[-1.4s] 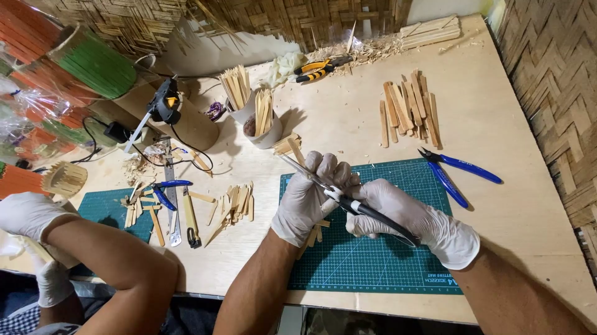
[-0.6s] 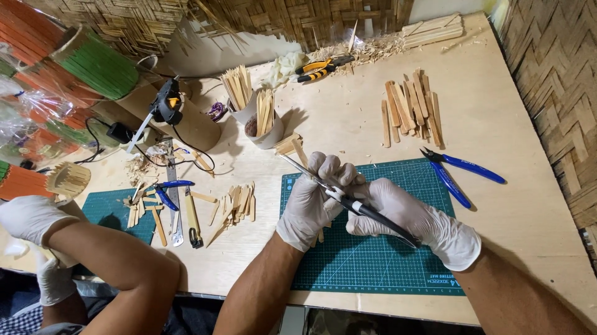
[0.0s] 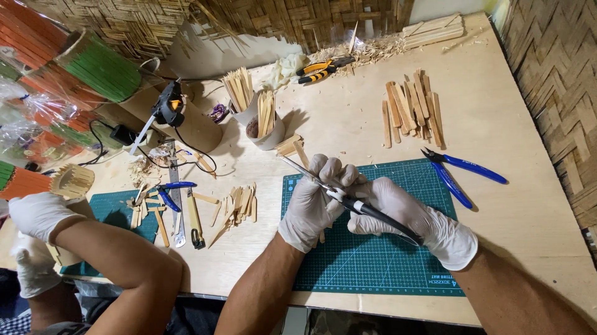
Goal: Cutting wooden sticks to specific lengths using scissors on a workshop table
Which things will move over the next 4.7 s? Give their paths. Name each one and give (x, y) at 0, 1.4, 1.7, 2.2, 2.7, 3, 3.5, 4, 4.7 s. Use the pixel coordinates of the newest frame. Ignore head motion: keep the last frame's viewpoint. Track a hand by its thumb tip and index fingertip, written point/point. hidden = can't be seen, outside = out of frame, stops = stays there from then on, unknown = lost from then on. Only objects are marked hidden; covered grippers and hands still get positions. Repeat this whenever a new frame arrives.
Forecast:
black and white scissors: (346, 199) (361, 193) (402, 140) (405, 139) (400, 144) (396, 146) (389, 152) (388, 145) (394, 138)
left hand: (324, 166)/(312, 178) (322, 152)/(323, 161) (343, 160)/(344, 165) (358, 164)/(358, 170) (355, 163)/(357, 168) (351, 163)/(352, 169) (354, 164)/(354, 168) (358, 166)/(358, 168) (352, 159)/(354, 165)
right hand: (342, 222)/(344, 211) (348, 228)/(332, 201) (366, 166)/(377, 136) (363, 166)/(377, 136) (364, 166)/(376, 134) (363, 165)/(374, 136) (355, 174)/(364, 143) (365, 166)/(376, 141) (371, 162)/(384, 135)

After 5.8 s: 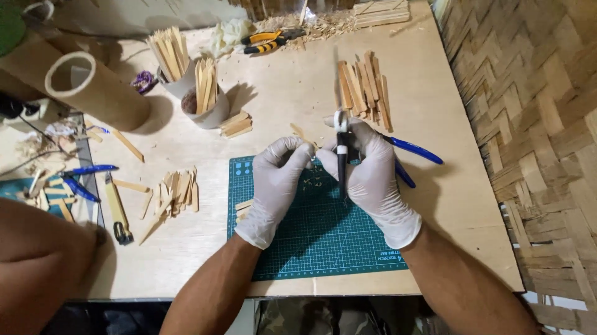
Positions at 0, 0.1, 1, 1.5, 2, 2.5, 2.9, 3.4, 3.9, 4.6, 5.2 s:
black and white scissors: (341, 127) (340, 126) (304, 162) (305, 163) (304, 162) (309, 161) (310, 161) (309, 162) (310, 158) (322, 155) (327, 157)
short wooden stick: (304, 136) (287, 130) (262, 120) (262, 118) (262, 118) (264, 119) (263, 120) (260, 123) (264, 119) (279, 112) (282, 114)
left hand: (315, 142)/(312, 149) (300, 134)/(301, 141) (274, 124)/(277, 134) (275, 126)/(279, 136) (274, 126)/(278, 135) (275, 127)/(279, 138) (275, 129)/(280, 140) (272, 128)/(280, 141) (278, 129)/(284, 135) (290, 132)/(293, 135) (293, 136)/(295, 141)
right hand: (315, 152)/(325, 122) (314, 158)/(319, 127) (286, 188)/(296, 184) (289, 192)/(296, 184) (289, 192)/(299, 185) (295, 188)/(298, 176) (297, 191)/(295, 169) (297, 190)/(294, 168) (297, 185)/(296, 162) (314, 190)/(310, 166) (320, 194)/(314, 174)

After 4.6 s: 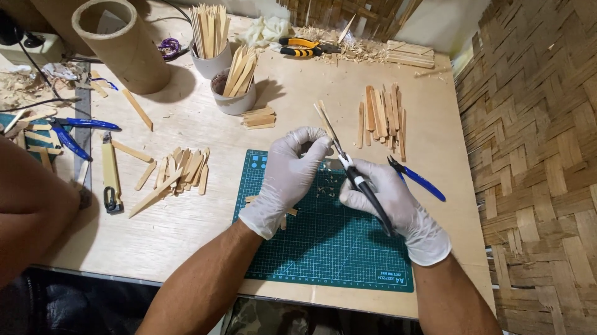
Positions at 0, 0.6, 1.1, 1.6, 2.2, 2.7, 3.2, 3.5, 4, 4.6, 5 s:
black and white scissors: (350, 167) (357, 171) (354, 172) (351, 172) (352, 172) (351, 172) (401, 135) (389, 140) (382, 141) (394, 127) (392, 127)
short wooden stick: (326, 117) (330, 120) (328, 121) (326, 121) (325, 120) (326, 122) (347, 140) (360, 157) (356, 160) (277, 118) hidden
left hand: (331, 139)/(333, 142) (335, 143)/(334, 148) (334, 144)/(332, 148) (332, 144)/(331, 147) (333, 143)/(332, 147) (332, 144)/(331, 146) (345, 157)/(345, 160) (354, 173)/(352, 171) (352, 169)/(351, 161) (274, 126)/(275, 125) (252, 118)/(252, 120)
right hand: (337, 199)/(333, 176) (344, 205)/(338, 184) (340, 207)/(333, 179) (338, 200)/(332, 179) (342, 200)/(337, 181) (335, 210)/(326, 171) (367, 159)/(377, 129) (361, 163)/(373, 131) (359, 163)/(367, 136) (378, 146)/(394, 125) (377, 145)/(395, 125)

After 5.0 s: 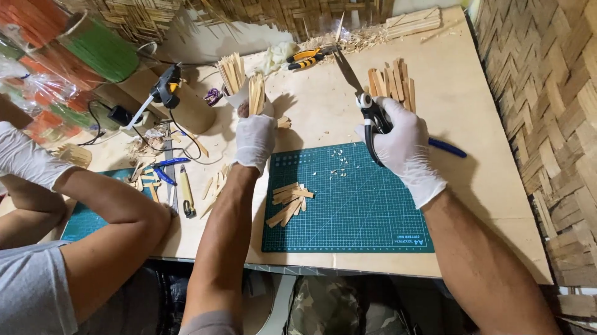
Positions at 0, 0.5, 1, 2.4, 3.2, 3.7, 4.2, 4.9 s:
black and white scissors: (367, 103) (360, 108) (344, 128) (323, 148) stops
left hand: (271, 130)/(271, 132) (294, 168)/(297, 164) (295, 194)/(295, 192) (285, 221)/(282, 219) (302, 207)/(298, 187) (294, 199)/(291, 182) (294, 192)/(295, 179) (290, 190)/(291, 181)
right hand: (356, 122)/(372, 100) (358, 126)/(361, 105) (346, 143)/(342, 123) (326, 168)/(321, 148) (327, 166)/(324, 146) (328, 167)/(325, 147) (328, 171)/(325, 148) (324, 169)/(320, 152)

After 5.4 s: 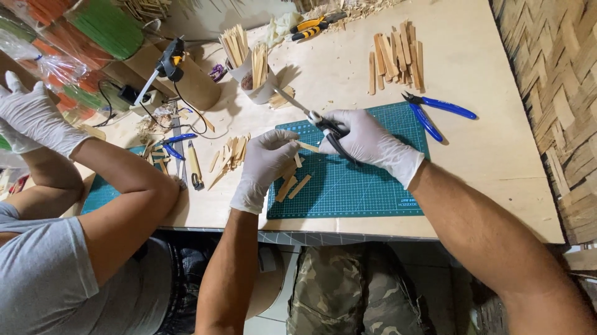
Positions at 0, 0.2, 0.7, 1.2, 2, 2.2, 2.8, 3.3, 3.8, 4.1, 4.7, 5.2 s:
black and white scissors: (318, 121) (316, 123) (324, 115) (326, 114) (325, 110) (336, 91) (362, 68) (354, 75) (342, 89) (318, 128) stops
short wooden stick: (307, 146) (310, 144) (311, 139) (317, 142) (307, 135) (309, 130) (335, 107) (327, 101) (312, 109) (280, 105) stops
left hand: (299, 147)/(300, 136) (302, 147)/(301, 136) (293, 145)/(296, 132) (313, 151)/(313, 143) (318, 145)/(312, 125) (318, 134)/(313, 118) (323, 102)/(325, 102) (327, 111)/(329, 108) (317, 104)/(317, 110) (281, 97)/(283, 106) stops
right hand: (314, 147)/(310, 127) (318, 148)/(314, 130) (321, 138)/(314, 118) (322, 140)/(314, 117) (315, 133)/(311, 104) (322, 131)/(320, 104) (336, 95)/(341, 87) (335, 108)/(343, 83) (329, 122)/(329, 96) (308, 155)/(313, 134) (306, 153)/(311, 138) (307, 152)/(308, 134)

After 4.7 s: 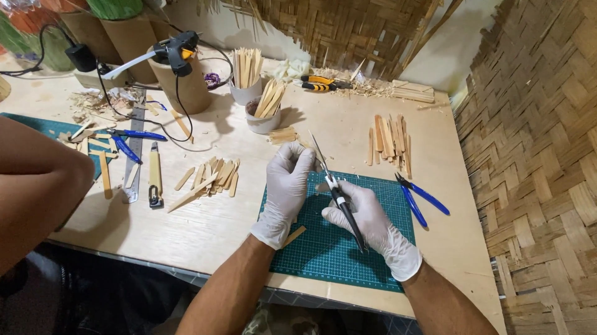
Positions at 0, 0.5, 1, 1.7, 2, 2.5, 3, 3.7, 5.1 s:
black and white scissors: (336, 190) (336, 191) (336, 191) (336, 191) (335, 190) (333, 190) (331, 189) (336, 201) (334, 204)
short wooden stick: (309, 149) (310, 150) (311, 150) (314, 150) (313, 150) (312, 151) (310, 151) (286, 146) (283, 140)
left hand: (315, 148)/(314, 160) (315, 149)/(313, 162) (316, 150)/(314, 162) (315, 150)/(314, 162) (314, 151)/(314, 164) (314, 151)/(315, 163) (312, 152)/(313, 161) (289, 149)/(281, 151) (288, 142)/(290, 152)
right hand: (321, 211)/(322, 195) (321, 210)/(321, 190) (321, 208)/(322, 195) (321, 209)/(322, 193) (320, 208)/(320, 193) (316, 208)/(317, 192) (317, 208)/(320, 186) (333, 229)/(319, 210) (333, 233)/(317, 221)

